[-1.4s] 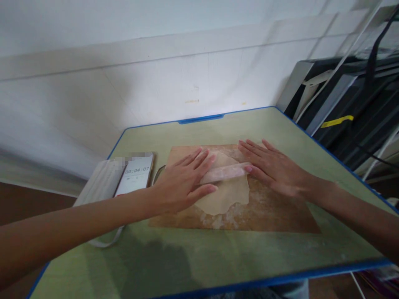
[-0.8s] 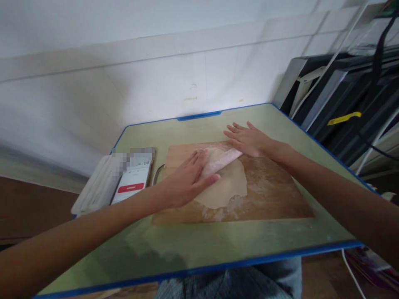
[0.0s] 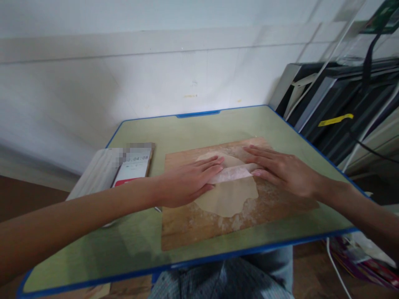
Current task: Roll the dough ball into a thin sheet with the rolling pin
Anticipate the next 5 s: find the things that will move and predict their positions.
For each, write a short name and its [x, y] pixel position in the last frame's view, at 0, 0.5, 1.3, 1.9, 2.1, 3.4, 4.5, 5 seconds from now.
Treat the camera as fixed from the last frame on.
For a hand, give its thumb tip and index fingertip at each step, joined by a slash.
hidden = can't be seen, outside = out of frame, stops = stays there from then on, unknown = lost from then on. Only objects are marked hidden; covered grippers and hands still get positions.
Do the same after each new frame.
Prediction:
floured rolling pin: [232, 174] [222, 187] [219, 171] [218, 166] [221, 183] [219, 193] [217, 189] [216, 189]
left hand: [214, 187]/[223, 169] [195, 194]/[211, 180] [212, 164]/[208, 149] [209, 142]/[205, 134] [219, 191]/[213, 163] [222, 200]/[213, 162] [213, 196]/[196, 169] [213, 196]/[194, 170]
right hand: [253, 173]/[243, 160] [240, 193]/[237, 174] [227, 172]/[223, 150] [227, 146]/[222, 139] [234, 187]/[227, 162] [238, 189]/[230, 166] [244, 172]/[240, 155] [242, 175]/[236, 157]

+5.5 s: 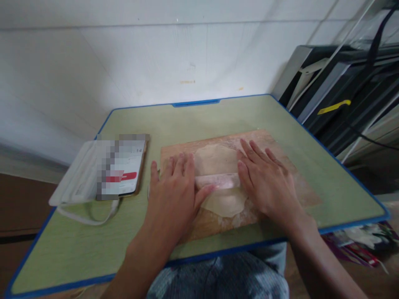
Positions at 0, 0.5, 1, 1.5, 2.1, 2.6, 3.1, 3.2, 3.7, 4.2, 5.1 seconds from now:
floured rolling pin: [216, 181] [215, 188] [215, 196] [215, 201] [216, 205] [216, 207] [218, 209] [218, 197] [218, 204] [219, 207] [218, 220]
left hand: [213, 188]/[193, 163] [216, 201]/[190, 170] [219, 214]/[189, 174] [223, 231]/[188, 182] [224, 240]/[194, 188] [223, 244]/[194, 187] [224, 243]/[196, 187] [219, 209]/[194, 173] [214, 218]/[198, 180] [214, 217]/[200, 179] [219, 250]/[200, 194]
right hand: [243, 170]/[238, 155] [244, 177]/[239, 159] [243, 187]/[238, 166] [246, 191]/[241, 169] [251, 196]/[245, 174] [252, 199]/[247, 177] [256, 201]/[248, 181] [251, 185]/[243, 170] [251, 190]/[242, 176] [255, 194]/[246, 176] [253, 213]/[244, 188]

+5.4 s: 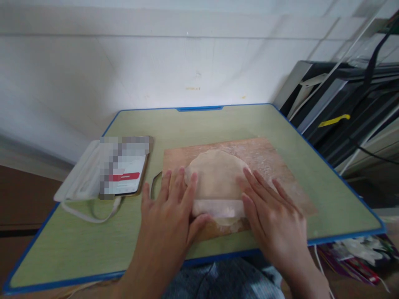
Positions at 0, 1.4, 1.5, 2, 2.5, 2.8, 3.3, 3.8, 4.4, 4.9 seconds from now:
floured rolling pin: [216, 208] [212, 201] [211, 198] [210, 198] [210, 199] [211, 202] [211, 202] [212, 200] [212, 204] [216, 208]
left hand: [212, 210]/[197, 176] [204, 225]/[201, 193] [205, 224]/[197, 189] [206, 223]/[193, 186] [206, 225]/[192, 184] [207, 225]/[195, 183] [209, 225]/[196, 182] [208, 221]/[197, 180] [209, 220]/[201, 182] [213, 225]/[206, 186]
right hand: [247, 198]/[239, 180] [211, 162]/[208, 146] [206, 159]/[204, 143] [210, 159]/[206, 142] [210, 158]/[207, 143] [215, 161]/[211, 144] [217, 162]/[213, 144] [216, 163]/[214, 142] [223, 169]/[218, 149] [229, 174]/[222, 154]

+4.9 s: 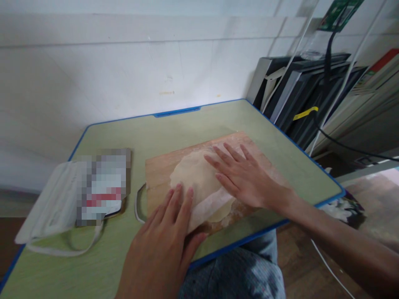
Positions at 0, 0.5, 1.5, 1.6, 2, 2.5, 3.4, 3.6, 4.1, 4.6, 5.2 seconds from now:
floured rolling pin: [205, 210] [208, 210] [211, 209] [209, 206] [210, 211] [211, 210] [211, 207] stops
left hand: [204, 228]/[192, 190] [204, 231]/[194, 192] [198, 235]/[192, 194] [198, 231]/[191, 189] [202, 233]/[189, 188] [202, 230]/[188, 185] [203, 228]/[192, 186] [204, 228]/[193, 185] [206, 229]/[194, 188] [209, 223]/[191, 186] [211, 222]/[193, 187]
right hand: [213, 174]/[204, 156] [215, 177]/[204, 160] [220, 162]/[211, 147] [215, 160]/[208, 145] [222, 168]/[212, 151] [226, 172]/[216, 154] [222, 172]/[214, 151] [226, 175]/[217, 154] stops

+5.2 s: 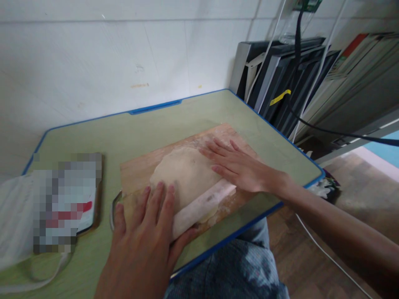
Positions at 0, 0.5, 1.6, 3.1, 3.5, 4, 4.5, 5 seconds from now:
floured rolling pin: [198, 208] [200, 209] [205, 215] [190, 199] [187, 204] [193, 214] [181, 199] [184, 202]
left hand: [196, 226]/[176, 189] [198, 228]/[178, 190] [202, 229]/[177, 190] [186, 227]/[178, 195] [185, 234]/[170, 189] [189, 234]/[169, 192] [180, 226]/[165, 189] [177, 224]/[161, 180]
right hand: [211, 171]/[200, 152] [213, 171]/[201, 154] [232, 179]/[217, 158] [185, 158]/[176, 144] [205, 166]/[192, 151] [229, 197]/[217, 168] [174, 162]/[169, 148] [198, 176]/[189, 157]

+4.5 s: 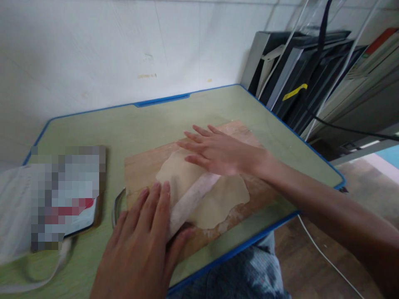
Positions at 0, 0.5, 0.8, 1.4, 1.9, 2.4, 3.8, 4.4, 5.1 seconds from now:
floured rolling pin: [190, 200] [194, 204] [199, 220] [185, 207] [185, 208] [197, 233] [189, 220] [184, 213] [204, 190]
left hand: [189, 230]/[173, 189] [185, 228]/[170, 179] [195, 240]/[177, 190] [187, 233]/[167, 193] [182, 229]/[166, 193] [192, 254]/[172, 204] [180, 238]/[165, 199] [172, 225]/[162, 193] [189, 203]/[186, 175]
right hand: [183, 160]/[177, 144] [209, 177]/[199, 154] [230, 214]/[220, 176] [188, 169]/[177, 156] [200, 176]/[189, 157] [239, 244]/[224, 206] [214, 207]/[203, 173] [210, 205]/[202, 174] [234, 200]/[229, 168]

